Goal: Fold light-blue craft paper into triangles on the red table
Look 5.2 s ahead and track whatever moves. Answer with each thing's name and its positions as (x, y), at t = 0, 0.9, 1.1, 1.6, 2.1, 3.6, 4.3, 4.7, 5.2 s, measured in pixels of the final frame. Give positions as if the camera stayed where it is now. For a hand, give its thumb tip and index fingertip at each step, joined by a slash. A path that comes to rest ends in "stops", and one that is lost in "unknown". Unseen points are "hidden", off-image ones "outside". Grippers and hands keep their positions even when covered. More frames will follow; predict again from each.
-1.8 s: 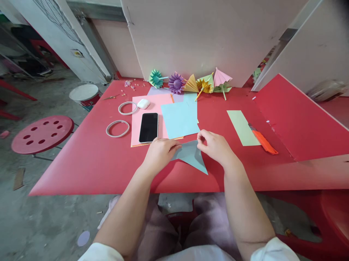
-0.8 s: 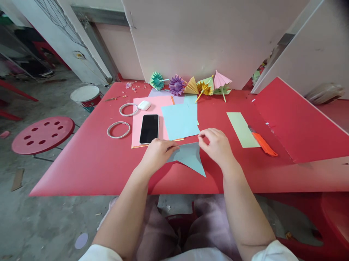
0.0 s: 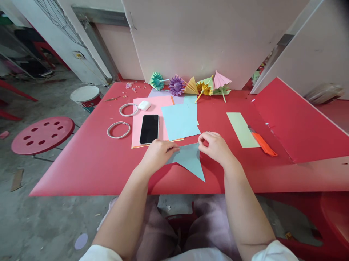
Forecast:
light-blue folded paper sheet: (189, 159) (188, 157) (188, 160) (192, 153) (206, 143) (186, 146) (210, 151) (207, 150) (206, 160)
left hand: (178, 147)/(179, 152) (176, 146)/(178, 149) (177, 145)/(180, 143) (176, 144)/(178, 146) (169, 140)/(170, 142) (185, 141)/(186, 137) (207, 171)/(207, 157) stops
right hand: (203, 143)/(203, 146) (193, 142)/(189, 142) (189, 144)/(186, 146) (195, 140)/(192, 143) (216, 131)/(212, 132) (195, 138)/(193, 139) (223, 159)/(220, 149) (214, 158)/(205, 150) (205, 145)/(201, 137)

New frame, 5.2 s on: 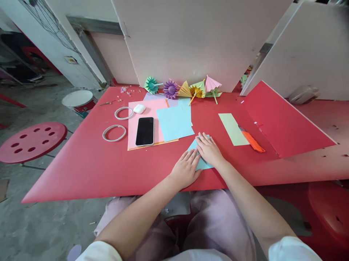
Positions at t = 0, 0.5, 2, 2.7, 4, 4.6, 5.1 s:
light-blue folded paper sheet: (201, 159) (205, 153) stops
left hand: (202, 170)/(201, 155) (203, 169)/(201, 155) (197, 142)/(197, 141) stops
right hand: (199, 145)/(196, 137) (212, 178)/(207, 171) (205, 133)/(209, 136) (211, 136)/(209, 134) (213, 140)/(212, 135) stops

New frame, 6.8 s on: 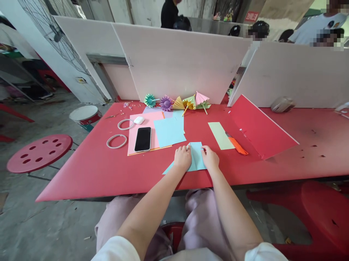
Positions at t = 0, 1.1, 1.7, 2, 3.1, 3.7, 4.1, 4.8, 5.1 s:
light-blue folded paper sheet: (193, 158) (193, 158) (193, 159) (192, 159) hidden hidden hidden (182, 161) (182, 161)

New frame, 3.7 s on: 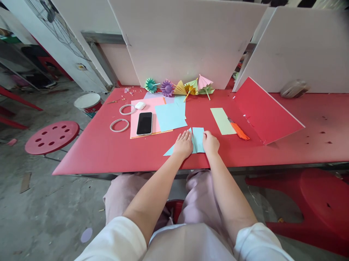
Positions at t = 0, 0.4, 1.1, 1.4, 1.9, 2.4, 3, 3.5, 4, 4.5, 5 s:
light-blue folded paper sheet: hidden hidden (183, 145) (182, 145) (182, 145) (182, 144) (183, 145) (184, 146) (182, 157) (182, 125) (176, 119)
light-blue paper strip: (199, 140) (198, 140) (199, 140) (199, 140) (200, 140) (201, 140) (204, 140) (205, 138) (209, 133) (199, 116) (199, 116)
right hand: (205, 135)/(204, 134) (205, 138)/(205, 134) (205, 139)/(205, 135) (204, 138)/(205, 135) (206, 146)/(205, 142) (206, 147)/(203, 145) (210, 146)/(206, 144) (212, 145)/(209, 142) (214, 141)/(217, 133) (182, 123)/(181, 125) (182, 117)/(184, 122)

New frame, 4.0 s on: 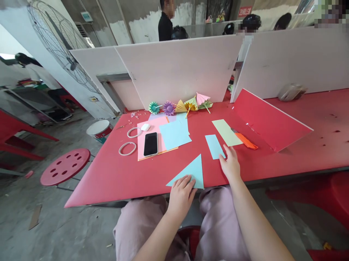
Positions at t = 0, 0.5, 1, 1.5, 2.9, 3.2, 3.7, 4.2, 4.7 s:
light-blue folded paper sheet: (191, 175) (187, 143) (181, 137) (177, 138) (170, 136) (170, 137) (172, 139) (177, 142) (180, 143)
light-blue paper strip: (215, 146) (202, 135) stops
left hand: (194, 187)/(196, 179) (179, 137)/(182, 136) (176, 137)/(175, 139) (172, 136)/(170, 137) (169, 136)/(174, 130) (170, 136)/(173, 130) (172, 138)/(174, 131) (169, 141)/(175, 142) (171, 140)/(175, 144)
right hand: (221, 154)/(223, 146) (187, 141)/(186, 142) (186, 134)/(188, 138) (191, 131)/(189, 133) (179, 143)/(178, 137) (180, 141)/(180, 140) (183, 137)/(183, 139) (192, 131)/(193, 134) (194, 133)/(196, 135)

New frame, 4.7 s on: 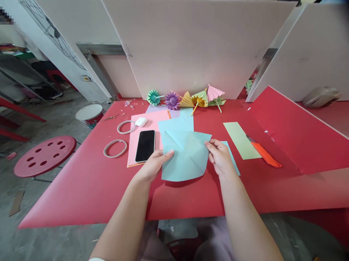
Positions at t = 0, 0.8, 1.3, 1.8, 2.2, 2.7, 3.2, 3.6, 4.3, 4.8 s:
light-blue folded paper sheet: (185, 154) (192, 176) (196, 175) (199, 179) (198, 191) (200, 181) (190, 152) (191, 155) (181, 156) (182, 159)
left hand: (173, 150)/(178, 154) (199, 176)/(197, 160) (195, 165)/(192, 151) (200, 169)/(196, 152) (207, 186)/(209, 172) (196, 176)/(197, 163) (170, 155)/(173, 158) (191, 165)/(191, 151) (187, 162)/(189, 157) (181, 157)/(185, 156)
right hand: (206, 142)/(206, 145) (198, 171)/(193, 161) (200, 196)/(194, 179) (207, 231)/(194, 214) (208, 219)/(204, 194) (211, 198)/(208, 200) (206, 151)/(211, 158) (200, 161)/(194, 158) (194, 159)/(198, 165) (200, 156)/(198, 152)

